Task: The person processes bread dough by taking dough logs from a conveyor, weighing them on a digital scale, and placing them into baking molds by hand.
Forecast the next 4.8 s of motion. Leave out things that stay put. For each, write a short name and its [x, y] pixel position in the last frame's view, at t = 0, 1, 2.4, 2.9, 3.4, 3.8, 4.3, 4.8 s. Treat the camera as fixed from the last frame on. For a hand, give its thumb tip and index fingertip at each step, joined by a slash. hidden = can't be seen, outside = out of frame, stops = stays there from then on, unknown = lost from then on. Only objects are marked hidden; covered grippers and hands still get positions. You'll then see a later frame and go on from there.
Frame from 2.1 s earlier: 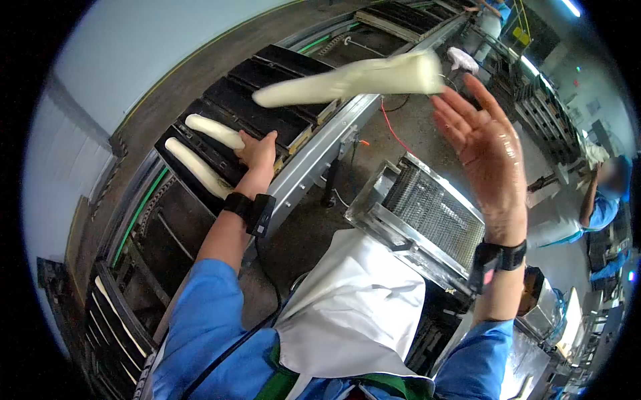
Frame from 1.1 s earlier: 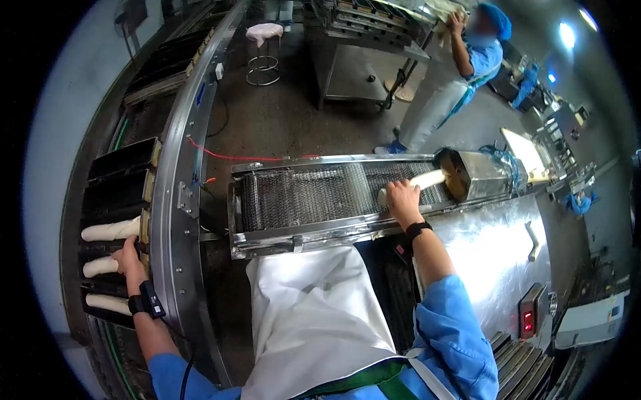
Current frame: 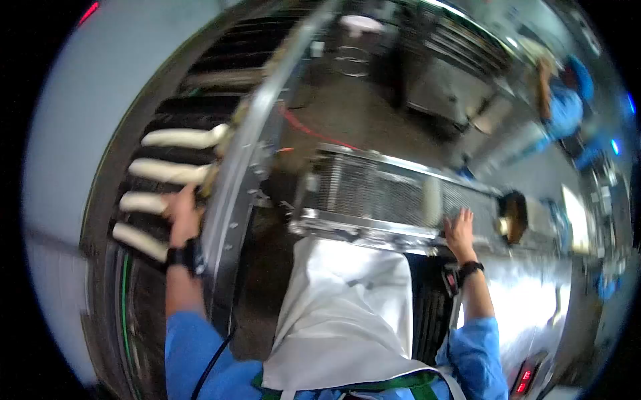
pale dough log: [146, 203] [140, 237] [132, 302] [132, 302] hidden hidden hidden hidden
pale dough log: [501, 226] [497, 219] [158, 207] [158, 207] [158, 207] hidden hidden hidden
black five-slot baking mold: [238, 52] [238, 52] [175, 121] [129, 179] [87, 234] [58, 281] [473, 254] outside
left hand: [190, 181]/[176, 187] [181, 220]/[159, 223] [221, 186]/[214, 191] [181, 284]/[177, 290] [147, 340]/[131, 342] [138, 324]/[133, 319] [293, 160]/[286, 150] [551, 369]/[561, 358]
right hand: [446, 220]/[461, 205] [470, 221]/[472, 212] [384, 241]/[379, 227] [261, 177]/[260, 169] [205, 186]/[204, 182] [205, 135]/[205, 128] [537, 373]/[542, 371] unknown

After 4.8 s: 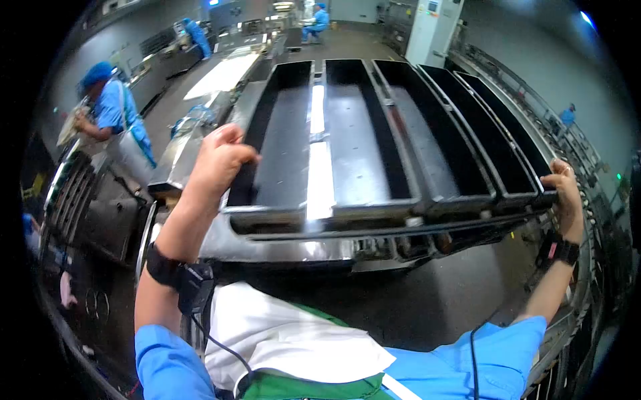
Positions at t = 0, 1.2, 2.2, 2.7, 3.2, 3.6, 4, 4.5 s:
pale dough log: hidden hidden [139, 343] [165, 246] [211, 204] [207, 200] stops
pale dough log: hidden [156, 228] [151, 239] [205, 194] stops
pale dough log: hidden hidden hidden [133, 204] [133, 204] [133, 204] [135, 235] [136, 245]

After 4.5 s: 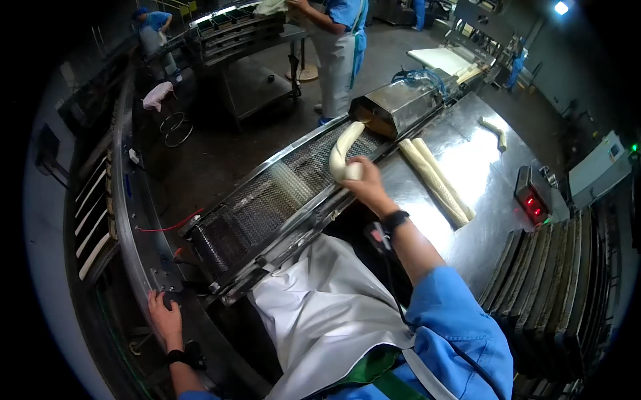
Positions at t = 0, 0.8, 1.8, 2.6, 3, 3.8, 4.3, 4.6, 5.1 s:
pale dough log: [433, 183] [433, 183] [433, 183] [433, 183] [433, 183] [433, 183] [429, 175] [426, 195] [292, 258]
pale dough log: [444, 178] [444, 178] [444, 178] [444, 178] [444, 178] [444, 178] [440, 169] [439, 191] [296, 244]
pale dough log: [342, 151] [428, 185] [428, 185] [428, 185] [428, 185] [428, 185] [422, 188] [410, 199] [272, 271]
pale dough log: hidden [369, 133] [369, 133] [311, 157] [307, 162] [433, 184] [433, 184] [409, 199] [229, 313]
left hand: [169, 304]/[161, 295] [169, 305]/[163, 296] [170, 302]/[164, 295] [169, 299]/[163, 293] [169, 300]/[163, 293] [179, 285]/[172, 276] [393, 212]/[395, 209] [406, 220]/[407, 218] [269, 263]/[275, 239]
right hand: [347, 182]/[351, 165] [407, 199]/[411, 186] [357, 181]/[374, 164] [316, 193]/[299, 174] [293, 190]/[287, 177] [441, 204]/[461, 183] [437, 212]/[442, 187] [423, 217]/[420, 213] [323, 232]/[310, 212]

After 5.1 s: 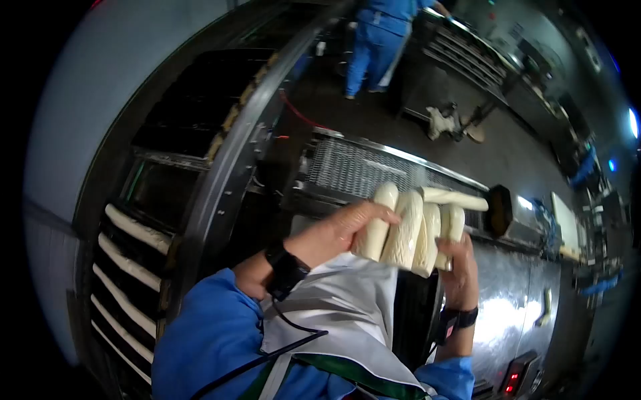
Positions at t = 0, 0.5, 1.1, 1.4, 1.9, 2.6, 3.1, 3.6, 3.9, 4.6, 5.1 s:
pale dough log: [429, 235] [185, 97] [177, 127] [167, 133] [145, 99] [160, 174] [131, 196] stops
pale dough log: [452, 230] [217, 65] [191, 95] [191, 95] [191, 95] [191, 95] [160, 156] [145, 177] stops
pale dough log: [406, 228] [188, 127] [121, 271] stops
pale dough log: [377, 220] [172, 140] [113, 290] stops
pale dough log: [453, 198] [453, 198] [414, 179] [369, 130] [196, 106] [196, 106] [196, 106] [160, 184] [158, 193] [124, 125] [204, 126]
pale dough log: hidden [482, 210] [482, 210] [482, 210] [482, 210] [482, 210] [482, 210] [413, 184] [402, 176] [290, 102] [213, 172]
left hand: [396, 222]/[402, 213] [183, 134]/[187, 134] [205, 150]/[199, 131] [198, 153]/[194, 149] [160, 138]/[151, 125] [163, 193]/[151, 179] [162, 167]/[154, 161] [180, 198]/[166, 190] [182, 205]/[174, 201] [89, 114]/[98, 103] [209, 212]/[220, 188]
right hand: [439, 243]/[438, 223] [263, 73]/[265, 58] [377, 180]/[378, 164] [354, 114]/[358, 105] [274, 76]/[273, 69] [351, 153]/[349, 148] [370, 174]/[371, 162] [364, 177]/[365, 162] [352, 173]/[352, 158] [279, 64]/[282, 63] [206, 173]/[195, 157]

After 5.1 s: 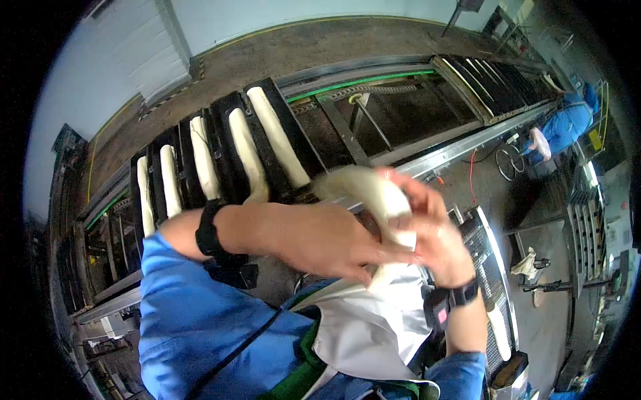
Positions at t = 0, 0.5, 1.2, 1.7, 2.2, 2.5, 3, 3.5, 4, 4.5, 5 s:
pale dough log: [203, 160] [178, 167] [333, 136] [333, 136] [333, 136] [333, 136] [333, 136] hidden hidden hidden hidden
pale dough log: [248, 155] [248, 155] [220, 156] [365, 126] [365, 126] [365, 126] [365, 126] hidden hidden hidden hidden
pale dough log: [170, 180] [170, 180] [170, 180] [170, 180] [259, 153] [273, 134] hidden hidden hidden hidden hidden
pale dough log: [388, 205] [505, 273] [543, 334] outside outside outside outside outside outside outside outside
pale dough log: [498, 330] [498, 330] [498, 330] [498, 330] [503, 236] [497, 239] [514, 369] outside outside stops
pale dough log: hidden hidden [519, 329] [519, 329] [519, 329] [519, 329] [519, 329] [509, 325] outside outside outside
left hand: [361, 269]/[393, 247] [208, 155]/[195, 139] [216, 187]/[215, 180] [339, 156]/[337, 139] [262, 150]/[250, 130] [224, 125]/[216, 107] [455, 218]/[469, 210] [498, 303]/[509, 297] outside [433, 398]/outside [433, 398]/outside
right hand: [397, 223]/[386, 172] [513, 293]/[519, 261] [556, 344]/[558, 332] outside [485, 275]/[498, 258] [470, 240]/[479, 236] [501, 375]/[496, 369] outside outside outside outside

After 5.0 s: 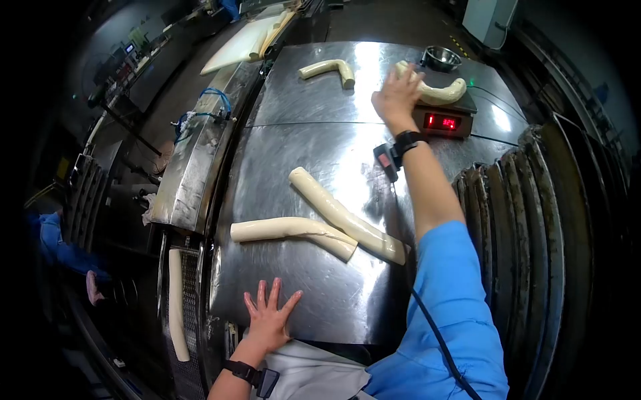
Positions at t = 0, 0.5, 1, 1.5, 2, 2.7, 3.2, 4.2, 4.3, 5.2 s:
pale dough log: [434, 93] [421, 92] [373, 74] [308, 92] stops
pale dough log: [295, 228] [295, 228] [295, 228] [262, 252] [193, 339] stops
pale dough log: [176, 305] [176, 305] [177, 335] [178, 361] [180, 353] [287, 263] [246, 270] hidden hidden [262, 282]
pale dough log: hidden [185, 255] [185, 255] [185, 255] [185, 255] [185, 294] [197, 338] hidden hidden outside
pale dough log: hidden hidden hidden hidden hidden [165, 274] [165, 274] [178, 275] [177, 285] [259, 307]
left hand: [286, 329]/[300, 295] [221, 334]/[193, 308] [193, 366]/[175, 356] [196, 386]/[187, 383] [166, 362]/[151, 344] [185, 346]/[169, 335] [191, 367]/[190, 362] outside outside outside
right hand: [384, 91]/[397, 66] [411, 104]/[415, 82] [377, 75]/[388, 71] [282, 262]/[256, 223] [227, 344]/[216, 327] [354, 281]/[351, 257] [300, 277]/[283, 258] [192, 304]/[179, 305] [191, 314]/[176, 313] [321, 312]/[322, 299]

